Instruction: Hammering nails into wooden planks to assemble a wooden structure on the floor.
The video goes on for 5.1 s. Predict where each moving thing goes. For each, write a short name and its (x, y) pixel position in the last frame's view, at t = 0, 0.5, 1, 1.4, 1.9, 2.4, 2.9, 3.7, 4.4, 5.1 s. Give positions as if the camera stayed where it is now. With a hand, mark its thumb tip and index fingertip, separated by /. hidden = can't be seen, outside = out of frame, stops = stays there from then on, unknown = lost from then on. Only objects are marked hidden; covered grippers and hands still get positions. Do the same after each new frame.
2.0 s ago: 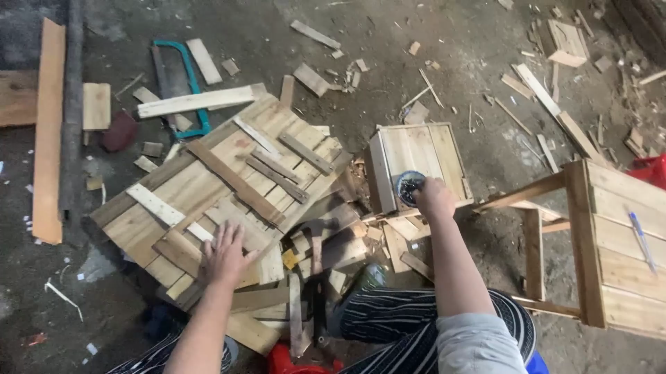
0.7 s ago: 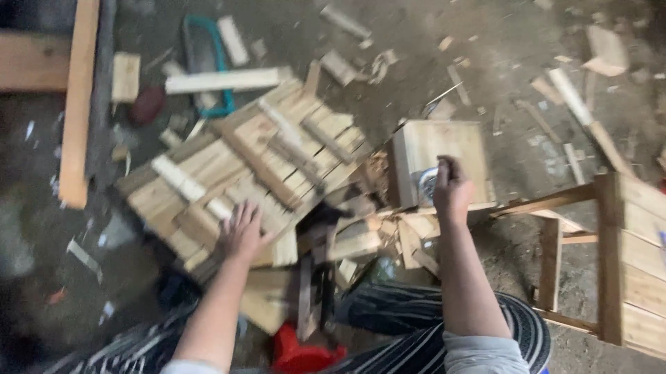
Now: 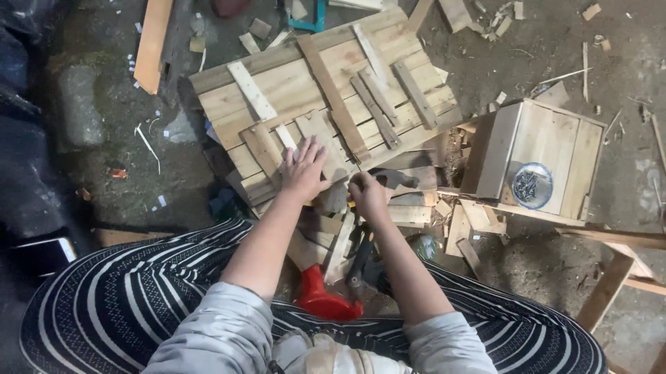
short wide pale wooden plank: (324, 142) (314, 134) (332, 127) (318, 98) (475, 140) (528, 145) (469, 137) (362, 87) (335, 130) (326, 137)
left hand: (329, 182)/(324, 149) (324, 183)/(324, 149) (325, 175)/(321, 147) (256, 102)/(258, 100) (295, 95)/(305, 101) (331, 99)/(333, 107) (335, 102)/(332, 103) (277, 94)/(267, 85) (313, 148)/(319, 138) (317, 174)/(317, 156)
right hand: (351, 187)/(352, 182) (344, 179)/(343, 177) (398, 166)/(400, 159) (533, 186)/(539, 182) (410, 166)/(406, 151) (406, 169)/(407, 160) (403, 168)/(401, 162) (403, 170)/(398, 161) (403, 174)/(396, 163) (402, 175)/(396, 166)

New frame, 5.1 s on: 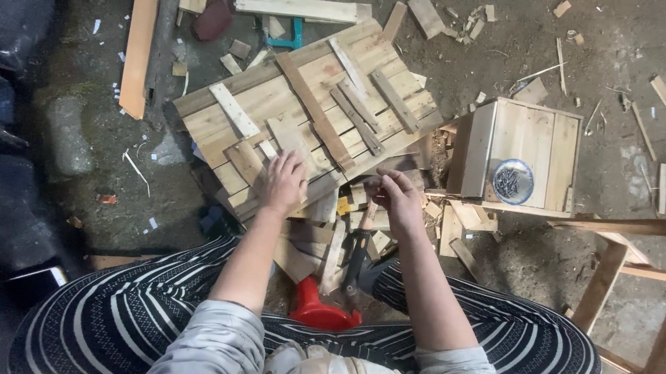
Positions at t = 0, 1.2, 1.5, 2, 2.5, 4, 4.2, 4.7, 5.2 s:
short wide pale wooden plank: (293, 145) (300, 170) (300, 170) (300, 170) (300, 170) (276, 160) (281, 154) stops
claw hammer with black grip: (364, 231) (365, 228) (381, 226) (389, 208) (338, 183) (332, 177) (328, 175) (337, 193) (331, 195)
wooden slat panel with cross battens: (308, 118) (299, 124) (300, 128) (318, 143) (316, 143) (316, 132) stops
left hand: (305, 182)/(304, 164) (199, 148)/(203, 159) (201, 154)/(204, 157) (232, 191)/(230, 188) (243, 180)/(242, 190) (297, 179)/(296, 163) (315, 190)/(309, 171) stops
right hand: (386, 177)/(380, 168) (357, 233)/(371, 228) (370, 224)/(376, 226) (377, 210)/(376, 209) (338, 189)/(337, 188) (330, 188)/(331, 186) (326, 182)/(329, 184) (334, 182)/(337, 180) (327, 186)/(329, 184)

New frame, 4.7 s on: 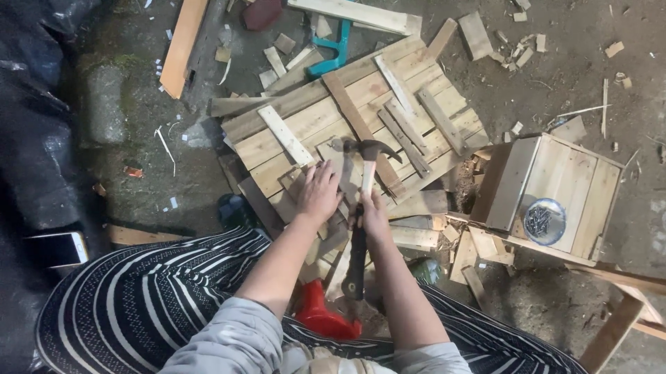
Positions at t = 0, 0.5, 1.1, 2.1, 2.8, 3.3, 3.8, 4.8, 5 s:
short wide pale wooden plank: (337, 168) (338, 166) (340, 166) (337, 142) (337, 153) (333, 147) (337, 150) (340, 158) (356, 170)
claw hammer with black grip: (364, 203) (357, 203) (377, 200) (366, 193) (358, 168) (354, 164) (358, 165) (394, 187) (420, 213)
left hand: (342, 195)/(337, 174) (343, 196)/(336, 176) (349, 193)/(348, 171) (344, 197)/(353, 167) (356, 205)/(353, 168) (346, 193)/(343, 167) (354, 205)/(351, 171) (357, 214)/(348, 173) (357, 214)/(349, 166)
right hand: (363, 191)/(364, 188) (354, 193)/(355, 190) (380, 191)/(380, 184) (365, 177)/(374, 169) (354, 182)/(362, 152) (351, 178)/(358, 150) (352, 181)/(360, 154) (386, 193)/(402, 167) (411, 218)/(430, 194)

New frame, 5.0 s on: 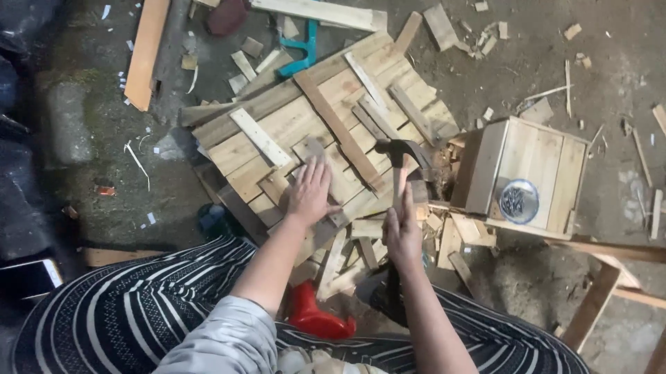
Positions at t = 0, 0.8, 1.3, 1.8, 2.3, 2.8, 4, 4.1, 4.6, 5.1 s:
claw hammer with black grip: (400, 206) (398, 235) (402, 241) (402, 241) (402, 241) (402, 241) (402, 241) (402, 241) (413, 233) (378, 221)
left hand: (340, 212)/(328, 165) (339, 210)/(325, 172) (339, 209)/(326, 171) (335, 208)/(326, 174) (336, 206)/(328, 177) (335, 203)/(327, 178) (341, 192)/(341, 189) stops
right hand: (392, 212)/(409, 186) (387, 231)/(404, 226) (489, 206)/(494, 196) (506, 208)/(512, 207) (541, 205)/(551, 201) (371, 205)/(370, 199) (351, 188)/(359, 191) (374, 199)/(388, 193) (404, 219)/(420, 216) (366, 229)/(375, 199)

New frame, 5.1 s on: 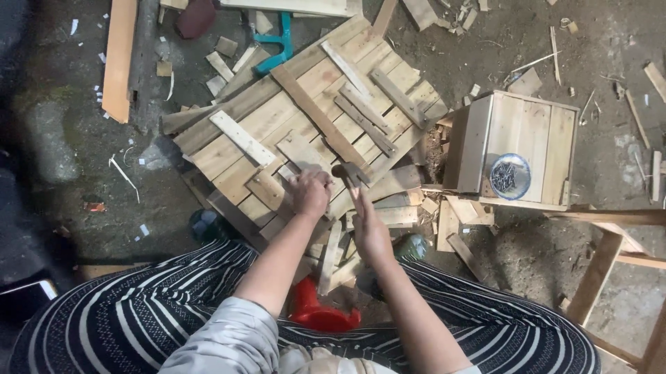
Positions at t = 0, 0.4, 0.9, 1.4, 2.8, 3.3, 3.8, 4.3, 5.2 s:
short wide pale wooden plank: (306, 159) (308, 159) (308, 157) (308, 158) (307, 150) (307, 150) (307, 150) (307, 150) (321, 142)
claw hammer with black grip: (360, 210) (363, 220) (361, 217) (372, 213) (364, 208) (355, 204) (354, 206) (389, 210) (389, 227)
left hand: (331, 185)/(331, 183) (333, 184)/(330, 184) (333, 181)/(328, 184) (322, 183)/(322, 175) (240, 162)/(222, 162) (239, 161)/(222, 160) (238, 163)/(220, 162) (282, 148)/(279, 142) (332, 157)/(295, 135)
right hand: (357, 220)/(363, 190) (358, 227)/(361, 195) (353, 222)/(356, 190) (365, 219)/(374, 181) (361, 213)/(368, 174) (342, 210)/(349, 172) (348, 213)/(350, 179) (381, 207)/(407, 173) (379, 234)/(399, 216)

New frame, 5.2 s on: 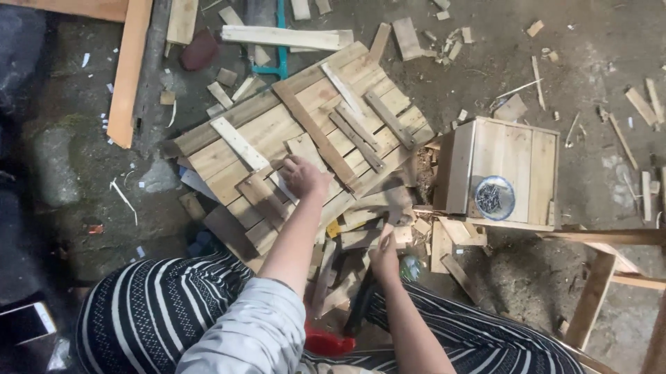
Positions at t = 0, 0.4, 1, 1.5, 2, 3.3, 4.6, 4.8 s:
short wide pale wooden plank: (312, 162) (316, 165) (377, 182) (369, 192) (249, 137) (293, 173) (288, 164) (287, 165)
claw hammer with black grip: (383, 244) (378, 254) (364, 253) (364, 253) (364, 253) (364, 253) (338, 225) (342, 218)
left hand: (325, 176)/(289, 156) (320, 173)/(297, 162) (371, 176)/(370, 188) (355, 169)/(354, 168) (235, 136)/(234, 133) (309, 212)/(308, 174) (307, 206)/(300, 170) (305, 207)/(299, 169)
right hand: (374, 251)/(393, 233) (375, 254)/(382, 240) (402, 203)/(411, 181) (404, 205)/(420, 180) outside (354, 253)/(374, 251) (335, 229)/(339, 219) (336, 217)/(344, 202)

